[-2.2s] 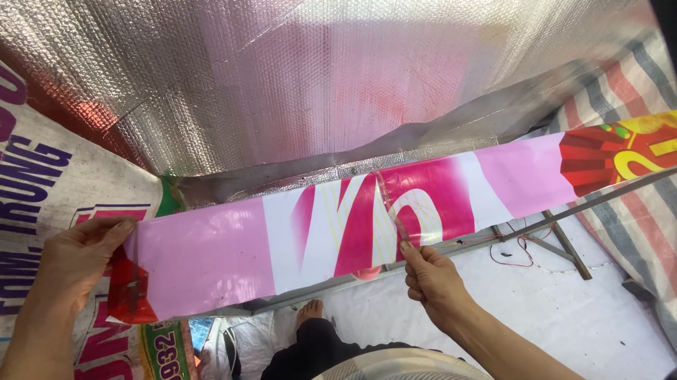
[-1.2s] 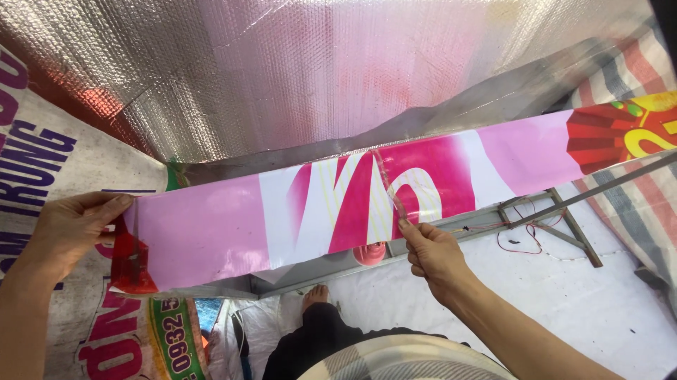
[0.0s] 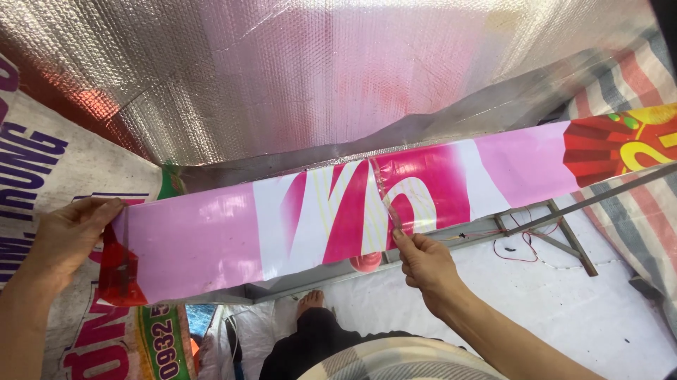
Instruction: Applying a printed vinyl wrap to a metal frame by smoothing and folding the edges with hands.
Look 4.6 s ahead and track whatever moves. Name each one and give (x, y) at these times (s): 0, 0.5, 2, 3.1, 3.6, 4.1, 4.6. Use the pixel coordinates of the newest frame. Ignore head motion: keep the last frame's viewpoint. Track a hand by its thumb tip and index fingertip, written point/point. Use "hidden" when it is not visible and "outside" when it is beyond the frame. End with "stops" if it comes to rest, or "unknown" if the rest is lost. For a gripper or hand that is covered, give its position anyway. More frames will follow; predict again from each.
left hand: (118, 204)/(119, 210) (116, 203)/(141, 202) (104, 303)/(117, 317) (116, 312)/(115, 309) (90, 301)/(109, 301) (111, 291)/(110, 303) (109, 302)/(108, 307)

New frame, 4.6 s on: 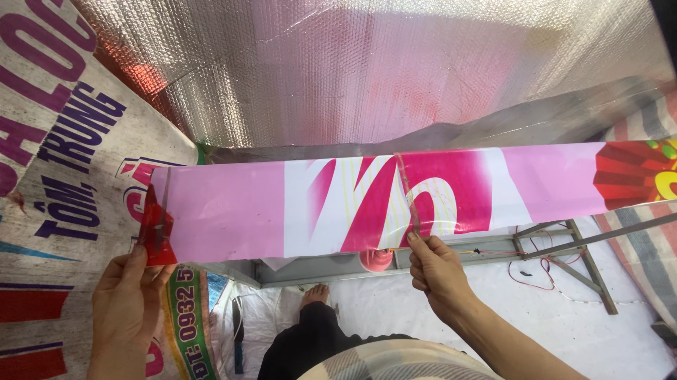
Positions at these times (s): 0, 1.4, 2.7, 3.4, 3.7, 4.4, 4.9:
left hand: (142, 250)/(140, 254) (411, 228)/(392, 240) (425, 217)/(402, 233) (422, 222)/(402, 239) (425, 220)/(402, 234) (428, 225)/(412, 239) (424, 224)/(411, 227)
right hand: (410, 234)/(419, 249) (409, 228)/(410, 240) (409, 227)/(409, 237) (419, 226)/(420, 236) (416, 230)/(418, 237) (435, 245)/(429, 247) (470, 301)/(458, 278)

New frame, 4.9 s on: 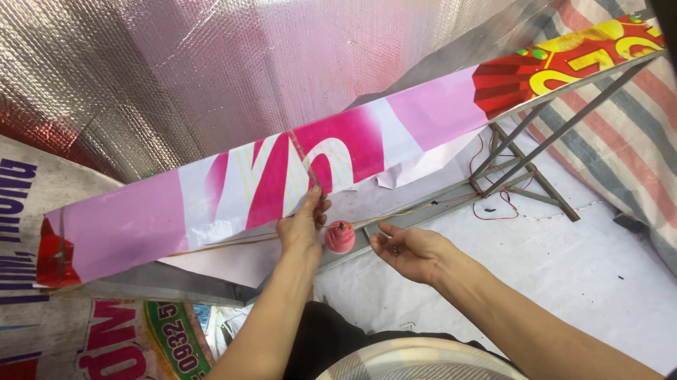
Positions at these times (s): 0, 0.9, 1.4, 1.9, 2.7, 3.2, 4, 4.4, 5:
left hand: (322, 187)/(317, 195) (320, 182)/(314, 199) (317, 182)/(316, 199) (309, 176)/(308, 196) (312, 177)/(312, 195) (310, 180)/(311, 198) (302, 200)/(314, 217) (314, 207)/(314, 188) (316, 185)/(315, 188)
right hand: (388, 243)/(379, 227) (339, 176)/(332, 156) (327, 154)/(325, 163) (324, 151)/(316, 153) (309, 184)/(318, 197) (308, 191)/(326, 197) (309, 197)/(323, 195) (310, 198)/(320, 193) (315, 202)/(311, 186)

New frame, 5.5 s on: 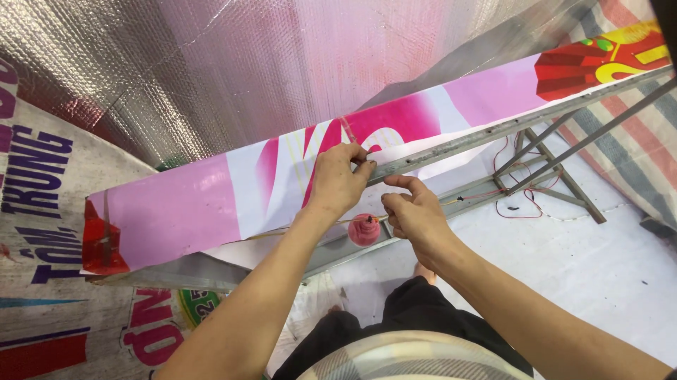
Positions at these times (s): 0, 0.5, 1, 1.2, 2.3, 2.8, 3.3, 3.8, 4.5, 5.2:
left hand: (370, 167)/(367, 163) (373, 179)/(374, 178) (394, 208)/(395, 157) (395, 207)/(398, 156) (404, 166)/(405, 163) (403, 151)/(403, 156) (401, 186)/(404, 166) (352, 210)/(352, 202) (356, 194)/(357, 202) (359, 191)/(360, 198)
right hand: (385, 204)/(385, 184) (438, 151)/(423, 172) (411, 154)/(419, 172) (408, 154)/(419, 171) (433, 145)/(415, 169) (411, 163)/(414, 173) (411, 154)/(413, 177) (406, 158)/(413, 176) (404, 160)/(411, 175) (391, 174)/(407, 181)

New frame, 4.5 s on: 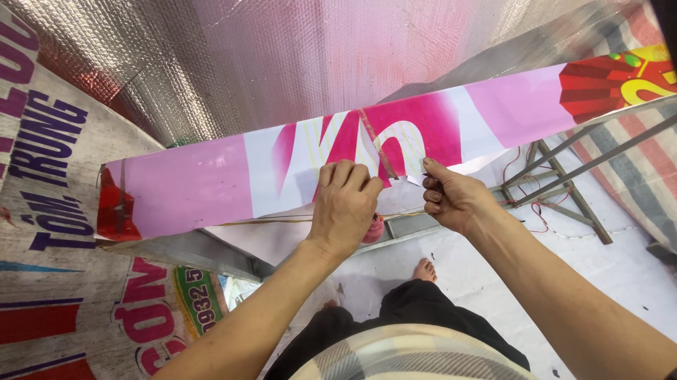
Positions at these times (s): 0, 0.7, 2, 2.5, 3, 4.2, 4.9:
pink printed vinyl strip: (378, 148) (377, 147) (375, 148) (378, 147) (376, 147) (376, 142) (362, 129)
left hand: (371, 187)/(371, 195) (374, 185)/(374, 191) (388, 194)/(391, 185) (106, 195)/(91, 227) (120, 219)/(107, 252) (109, 178)/(103, 185) (70, 132)/(70, 130)
right hand: (421, 159)/(426, 175) (406, 171)/(422, 179) (388, 183)/(398, 185) (392, 180)/(400, 180) (393, 177)/(408, 180) (394, 168)/(411, 171) (395, 150)/(398, 148)

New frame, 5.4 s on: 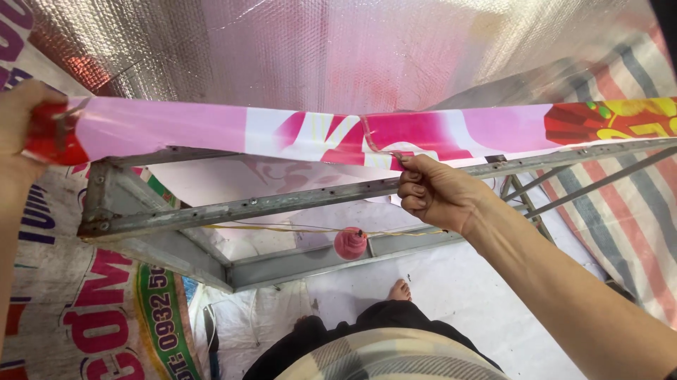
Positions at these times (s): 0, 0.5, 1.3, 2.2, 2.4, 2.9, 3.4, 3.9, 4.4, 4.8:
pink printed vinyl strip: (371, 140) (373, 164) stops
left hand: (62, 97)/(60, 102) (75, 188)/(71, 190) (93, 181)/(86, 188) (102, 242)/(100, 252) (101, 242)/(102, 247) (103, 242)/(104, 244) (101, 227)/(105, 237) (68, 214)/(27, 228) (374, 211)/(380, 168) (368, 214)/(385, 166)
right hand: (399, 160)/(400, 158) (397, 195)/(400, 194) (383, 196)/(396, 204) (382, 197)/(392, 204) stops

